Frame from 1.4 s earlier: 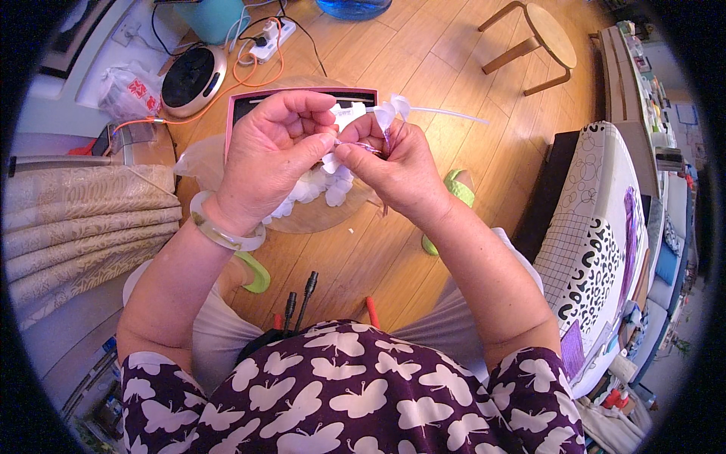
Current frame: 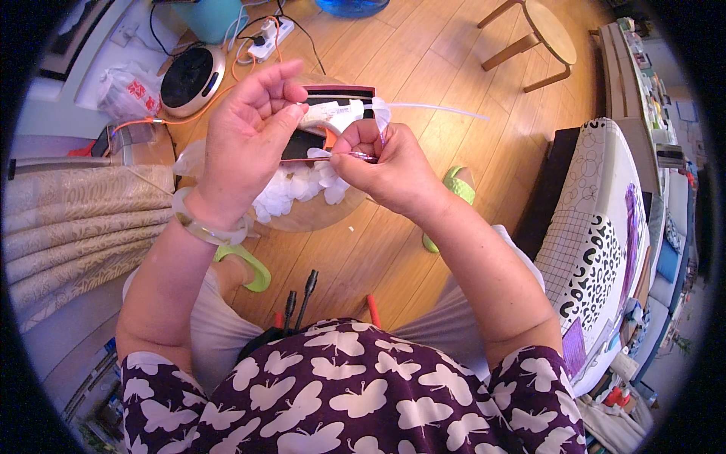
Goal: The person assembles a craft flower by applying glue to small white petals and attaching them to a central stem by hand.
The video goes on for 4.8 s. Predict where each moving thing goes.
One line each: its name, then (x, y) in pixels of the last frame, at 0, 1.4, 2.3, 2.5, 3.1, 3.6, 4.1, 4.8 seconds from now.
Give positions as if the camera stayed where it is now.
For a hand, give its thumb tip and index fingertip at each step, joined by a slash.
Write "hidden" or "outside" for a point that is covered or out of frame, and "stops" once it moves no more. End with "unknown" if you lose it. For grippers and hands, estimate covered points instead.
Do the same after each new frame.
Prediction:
bunch of purple stems with white petals: (365, 142) (468, 381) (489, 444) (492, 434) (477, 429) (491, 427) (481, 421) (480, 415)
left hand: (299, 110)/(300, 67) (449, 412)/(458, 379) outside/(485, 430) (477, 438)/(483, 414) (479, 440)/(480, 416) (484, 439)/(483, 420) (478, 427)/(471, 423) (482, 421)/(476, 412)
right hand: (334, 162)/(338, 162) (511, 389)/(506, 361) (527, 439)/(524, 428) (521, 437)/(524, 429) (554, 396)/(583, 378) (504, 423)/(514, 416) outside/(555, 423) (565, 334)/(574, 328)

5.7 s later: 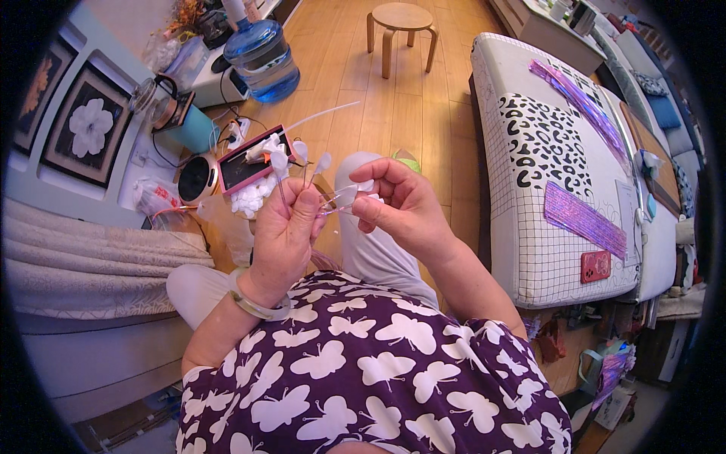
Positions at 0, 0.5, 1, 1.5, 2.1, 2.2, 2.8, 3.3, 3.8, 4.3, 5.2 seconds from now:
bunch of purple stems with white petals: (324, 197) (323, 195) (322, 199) (326, 203) (326, 202) (330, 203) (338, 216) (340, 210) (335, 202) (346, 200) (348, 224)
left hand: (312, 190)/(319, 200) (312, 187)/(318, 194) (313, 190)/(318, 194) (316, 191)/(323, 197) (312, 195)/(318, 194) (316, 199)/(322, 198) (326, 213)/(324, 209) (328, 209)/(326, 203) (321, 209)/(316, 191) (323, 208)/(320, 190) (337, 232)/(330, 221)
right hand: (359, 203)/(356, 180) (367, 200)/(369, 185) (407, 175)/(409, 161) (390, 178)/(381, 169) (376, 219)/(373, 209) (384, 220)/(373, 205) (378, 222)/(373, 196) (374, 221)/(374, 177) (377, 219)/(385, 164) (376, 224)/(389, 162) (394, 214)/(380, 182)

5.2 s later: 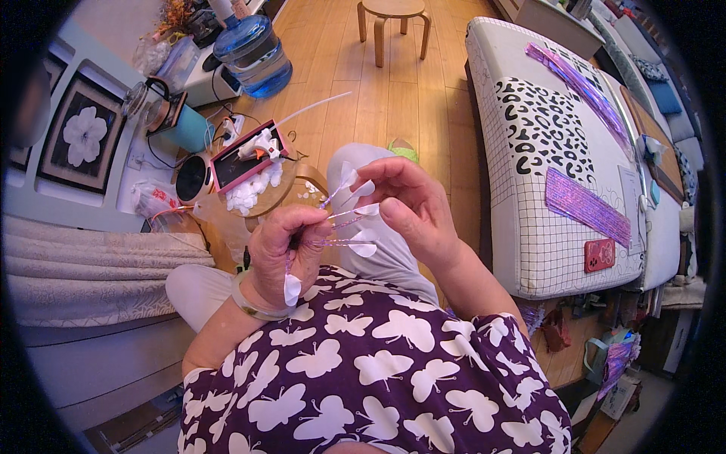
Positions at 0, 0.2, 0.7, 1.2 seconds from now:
right hand: (380, 209)/(366, 175) (368, 200)/(356, 187) (355, 199)/(353, 195) (383, 180)/(380, 187)

